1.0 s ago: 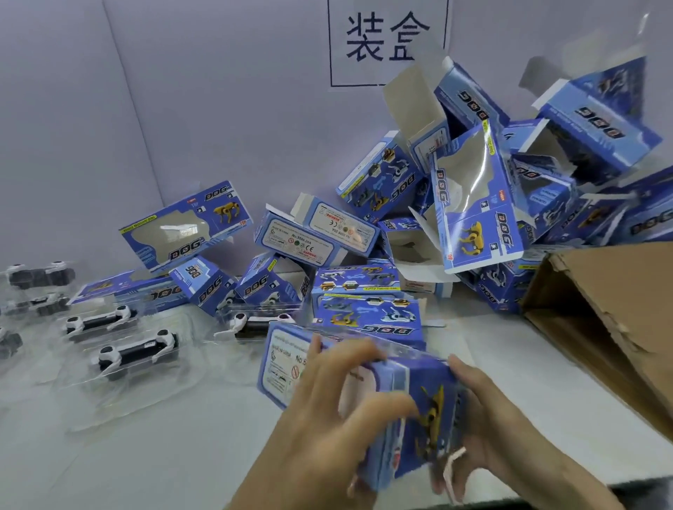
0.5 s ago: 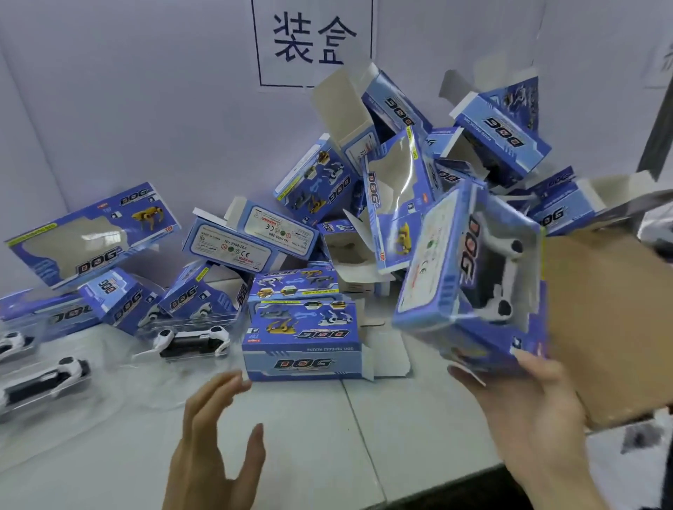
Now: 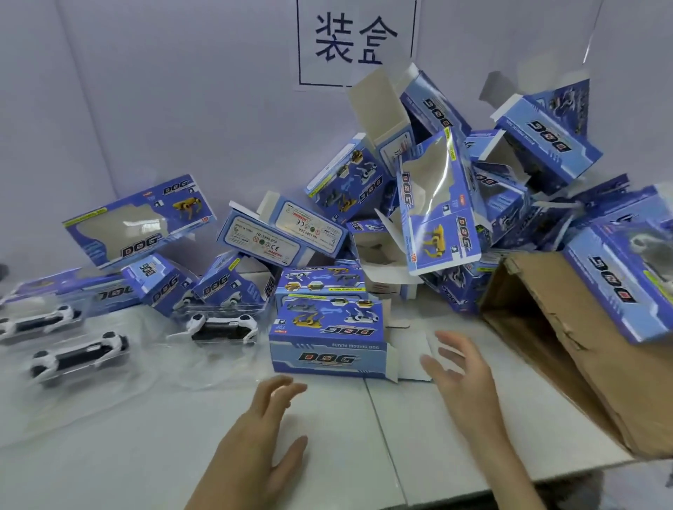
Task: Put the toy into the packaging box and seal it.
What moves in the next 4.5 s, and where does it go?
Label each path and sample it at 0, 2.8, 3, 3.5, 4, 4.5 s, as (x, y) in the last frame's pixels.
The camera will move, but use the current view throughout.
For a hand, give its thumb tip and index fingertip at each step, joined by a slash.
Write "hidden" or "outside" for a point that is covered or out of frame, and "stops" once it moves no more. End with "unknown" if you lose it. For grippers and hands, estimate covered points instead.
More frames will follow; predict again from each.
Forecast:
blue DOG toy box: (329, 334) hidden (196, 345) (231, 366) (250, 367) (280, 363)
robot dog toy in clear tray: (223, 329) hidden (411, 318) (349, 374) (338, 389) (304, 353)

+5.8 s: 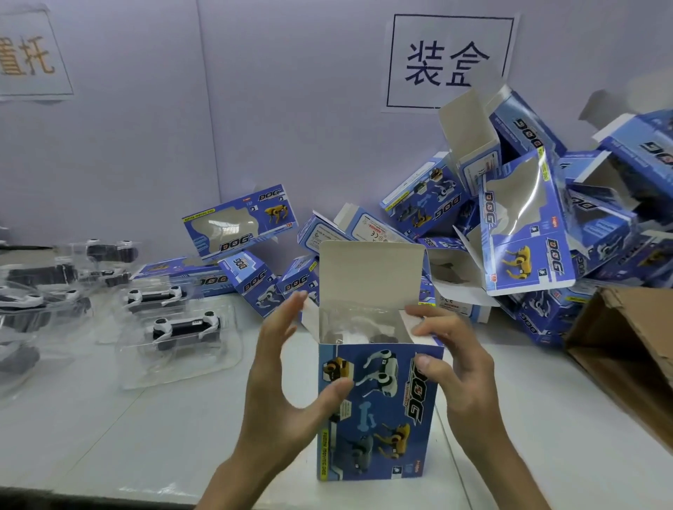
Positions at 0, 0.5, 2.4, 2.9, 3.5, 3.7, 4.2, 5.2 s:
blue DOG toy box: (376, 400) (376, 401) (385, 389) (395, 358) (395, 357) (397, 357) (388, 356) (385, 353)
left hand: (351, 373)/(304, 293) (359, 342)/(364, 321) unknown
right hand: (421, 353)/(414, 334) (417, 351)/(413, 329) (353, 267)/(342, 272) (348, 285)/(339, 286) (350, 290)/(335, 280) (349, 292)/(331, 279) (348, 292)/(328, 277) (421, 299)/(409, 292)

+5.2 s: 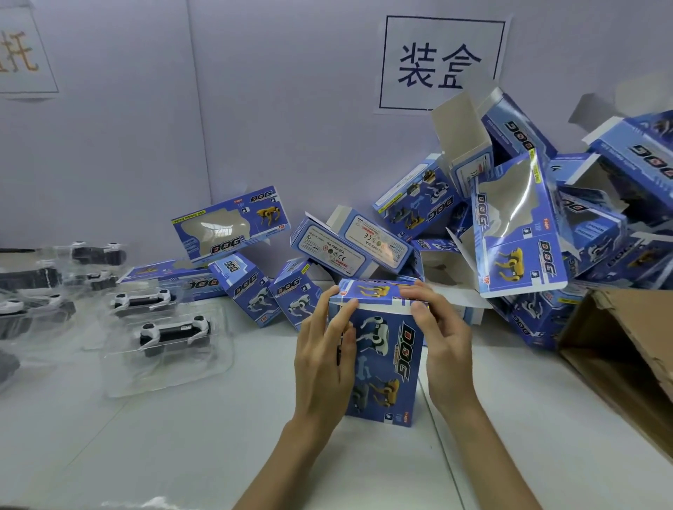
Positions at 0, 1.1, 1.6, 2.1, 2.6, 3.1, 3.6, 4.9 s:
blue DOG toy box: (379, 358) (383, 358) (378, 361) (376, 357) (380, 356) (372, 325) (387, 339) (362, 338)
robot dog toy in clear tray: hidden hidden hidden hidden hidden hidden (391, 321) (365, 334)
left hand: (347, 324)/(349, 296) (379, 314)/(386, 300) (378, 316)/(387, 303) (340, 309)/(347, 294) (358, 371)/(335, 305) (360, 367)/(325, 313) (340, 368)/(360, 326) (317, 333)/(327, 338)
right hand: (415, 302)/(402, 295) (400, 323)/(400, 303) (398, 323)/(397, 311) (405, 319)/(403, 306) (411, 319)/(409, 307) (443, 306)/(420, 295) (425, 321)/(403, 325) (414, 326)/(408, 327)

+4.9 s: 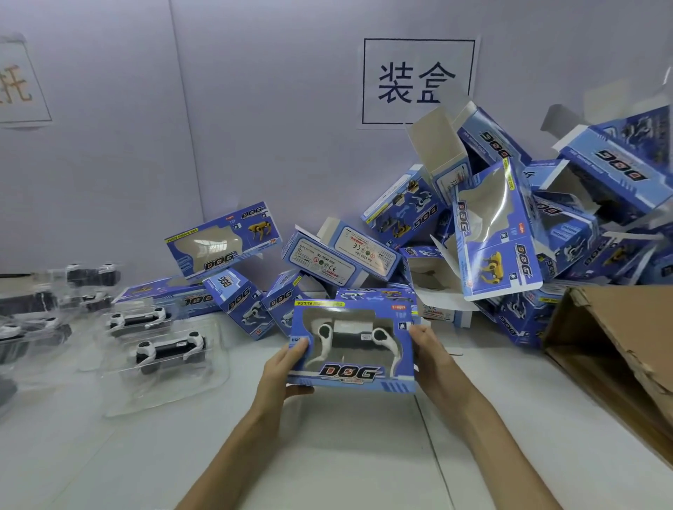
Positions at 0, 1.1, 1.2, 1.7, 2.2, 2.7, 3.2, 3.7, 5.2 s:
blue DOG toy box: (494, 228) (494, 228) (497, 229) (477, 214) (316, 320) (340, 352) (355, 360) (358, 355) (397, 315)
robot dog toy in clear tray: (169, 351) (169, 351) (169, 351) (169, 351) (169, 351) (169, 351) (169, 351) (175, 360) (491, 348)
left hand: (308, 343)/(318, 347) (286, 336)/(310, 336) (287, 335)/(310, 337) (321, 350)/(298, 315) (328, 361)/(274, 315) (343, 365)/(293, 306) (332, 361)/(313, 315) (226, 373)/(218, 359) (359, 313)/(335, 310)
right hand: (400, 331)/(396, 332) (500, 297)/(513, 298) (496, 283)/(496, 280) (511, 189)/(485, 217) (373, 255)/(344, 277) (375, 291)/(373, 269) (363, 345)/(366, 326) (366, 340)/(375, 322) (536, 376)/(511, 360)

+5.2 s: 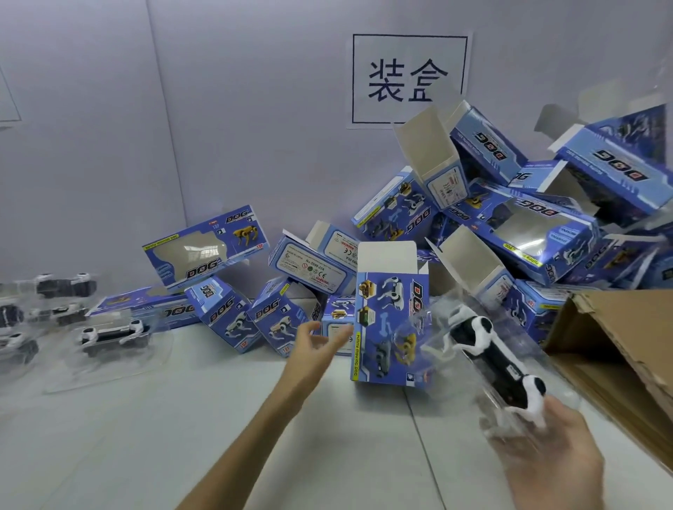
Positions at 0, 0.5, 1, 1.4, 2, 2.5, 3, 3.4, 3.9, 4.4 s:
blue DOG toy box: (391, 326) (366, 329) (345, 342) (353, 342) (375, 367) (333, 321) (387, 370) (388, 377) (393, 386) (395, 387)
robot dog toy in clear tray: (496, 366) (488, 383) (477, 404) (461, 400) (442, 425) (302, 269) (375, 314) (376, 320) hidden hidden
left hand: (351, 326)/(325, 321) (365, 366)/(328, 324) (331, 376)/(304, 322) (317, 374)/(310, 319) (331, 380)/(344, 338) (343, 358)/(309, 329) (374, 398)/(355, 357) (371, 402)/(354, 356) (352, 355)/(325, 311) (374, 332)/(372, 321)

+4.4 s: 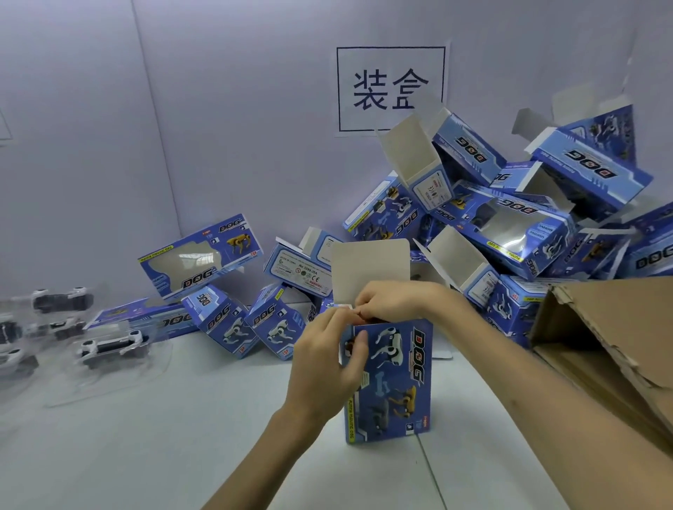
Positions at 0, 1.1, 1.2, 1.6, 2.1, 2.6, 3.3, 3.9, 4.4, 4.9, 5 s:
left hand: (366, 329)/(364, 319) (433, 357)/(389, 330) (439, 353)/(391, 328) (438, 350)/(418, 309) (444, 343)/(405, 313) (448, 333)/(393, 313) (444, 340)/(393, 321) (422, 350)/(413, 305) (421, 355)/(412, 306) stops
right hand: (354, 310)/(372, 319) (431, 290)/(424, 273) (415, 297)/(416, 276) (399, 309)/(387, 308) (404, 313)/(390, 293) (389, 263)/(390, 223) (406, 296)/(401, 286) (357, 188)/(349, 210) (326, 223)/(343, 248) (324, 251)/(371, 270) (331, 249)/(372, 271)

